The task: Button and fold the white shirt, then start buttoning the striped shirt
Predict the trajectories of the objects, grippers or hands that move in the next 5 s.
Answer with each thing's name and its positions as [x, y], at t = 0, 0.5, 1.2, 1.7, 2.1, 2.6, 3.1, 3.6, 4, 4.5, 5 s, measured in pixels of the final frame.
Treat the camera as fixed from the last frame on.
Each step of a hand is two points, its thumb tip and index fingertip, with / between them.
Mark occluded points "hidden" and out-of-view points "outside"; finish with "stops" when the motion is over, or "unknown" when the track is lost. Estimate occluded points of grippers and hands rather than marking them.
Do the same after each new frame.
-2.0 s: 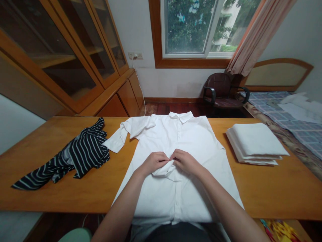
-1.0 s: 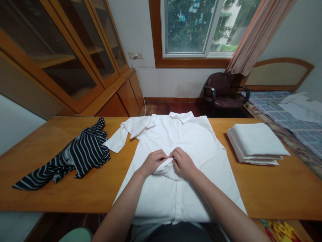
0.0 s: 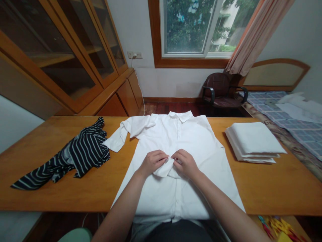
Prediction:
white button-up shirt: [176, 166] [176, 166] [178, 167] [177, 168] [177, 167] [176, 167] [177, 159] [176, 161] stops
left hand: [166, 159]/[169, 158] [166, 158]/[169, 158] [158, 185]/[159, 171] [146, 175]/[151, 175] [135, 172]/[140, 174] [156, 152]/[157, 144] [153, 141]/[155, 137] [148, 169]/[148, 152] [141, 169]/[139, 153] [144, 162]/[149, 152] [152, 165]/[153, 154]
right hand: [173, 159]/[171, 160] [174, 164]/[171, 163] [173, 169]/[167, 162] [178, 158]/[175, 162] [192, 147]/[192, 139] [192, 145]/[193, 137] [191, 135]/[191, 130] [184, 152]/[183, 142] [155, 170]/[154, 155] [157, 176]/[152, 164] [192, 141]/[192, 133]

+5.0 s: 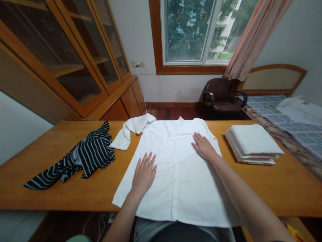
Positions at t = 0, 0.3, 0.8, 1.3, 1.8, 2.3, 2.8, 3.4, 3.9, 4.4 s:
white button-up shirt: [176, 164] [175, 166] [174, 169] [173, 171] [172, 169] [173, 169] [174, 175] [173, 179] [172, 177] [172, 176]
left hand: [155, 166]/[156, 156] [153, 168]/[155, 157] [149, 182]/[151, 170] [168, 160]/[169, 152] [173, 158]/[174, 148] [172, 158]/[173, 148] [173, 166]/[174, 154] [164, 137]/[167, 132] [176, 128]/[175, 126] [179, 126]/[177, 127]
right hand: [193, 144]/[193, 136] [200, 142]/[202, 135] [199, 148]/[199, 140] [199, 153]/[198, 145] [189, 137]/[192, 130] [193, 129]/[196, 124] [184, 141]/[186, 133] [184, 144]/[184, 137] [184, 138]/[184, 132] [183, 140]/[183, 133]

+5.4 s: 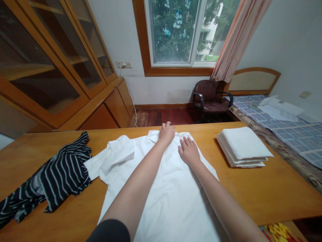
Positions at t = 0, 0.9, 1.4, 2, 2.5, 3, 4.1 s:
left hand: [174, 131]/[174, 129] [159, 138]/[159, 133] [152, 142]/[147, 135] [152, 143]/[149, 136] [154, 166]/[153, 155] [154, 161]/[152, 149] [148, 153]/[145, 144]
right hand: [180, 147]/[181, 140] [179, 146]/[179, 137] [182, 136]/[185, 130] [170, 153]/[174, 143] [182, 148]/[184, 140] [179, 159]/[178, 148] [167, 159]/[169, 148]

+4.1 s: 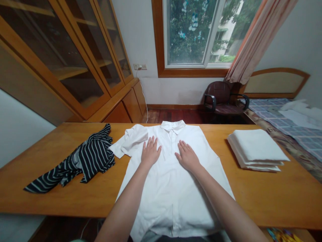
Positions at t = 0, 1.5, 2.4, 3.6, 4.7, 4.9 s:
left hand: [160, 147]/[157, 139] [154, 157]/[152, 148] [140, 130]/[137, 127] [141, 137]/[139, 134] [143, 161]/[151, 149] [140, 159]/[144, 147]
right hand: [177, 153]/[178, 144] [193, 151]/[194, 143] [197, 150]/[193, 145] [197, 150]/[193, 145] [194, 152]/[190, 149] [190, 164]/[186, 150]

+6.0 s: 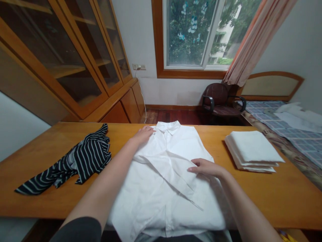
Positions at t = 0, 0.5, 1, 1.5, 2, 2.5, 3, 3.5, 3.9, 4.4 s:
left hand: [148, 135]/[155, 133] [141, 129]/[141, 127] [134, 134]/[138, 129] [127, 160]/[131, 151] [124, 157]/[132, 149] [159, 148]/[158, 139] [146, 135]/[144, 129] [142, 137]/[141, 130] [128, 153]/[126, 149] [125, 153]/[127, 151]
right hand: [189, 170]/[192, 172] [194, 171]/[200, 174] [197, 174]/[198, 176] [195, 167]/[197, 171] [196, 169]/[195, 164] [175, 165]/[170, 157] [174, 168]/[171, 159] [174, 168]/[171, 159] [179, 163]/[177, 156] [182, 160]/[180, 156]

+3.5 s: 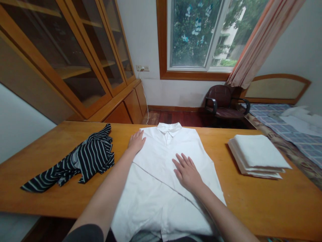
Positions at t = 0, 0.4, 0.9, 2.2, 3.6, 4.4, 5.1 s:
left hand: [145, 138]/[144, 131] [131, 153]/[129, 149] [127, 154]/[129, 151] [149, 146]/[147, 139] [184, 170]/[184, 171] [183, 166]/[181, 169] [184, 167]/[183, 169]
right hand: [176, 170]/[173, 161] [182, 165]/[179, 159] [185, 162]/[182, 158] [200, 156]/[196, 155] [196, 154]/[192, 153] [186, 165]/[183, 158] [187, 164]/[186, 158]

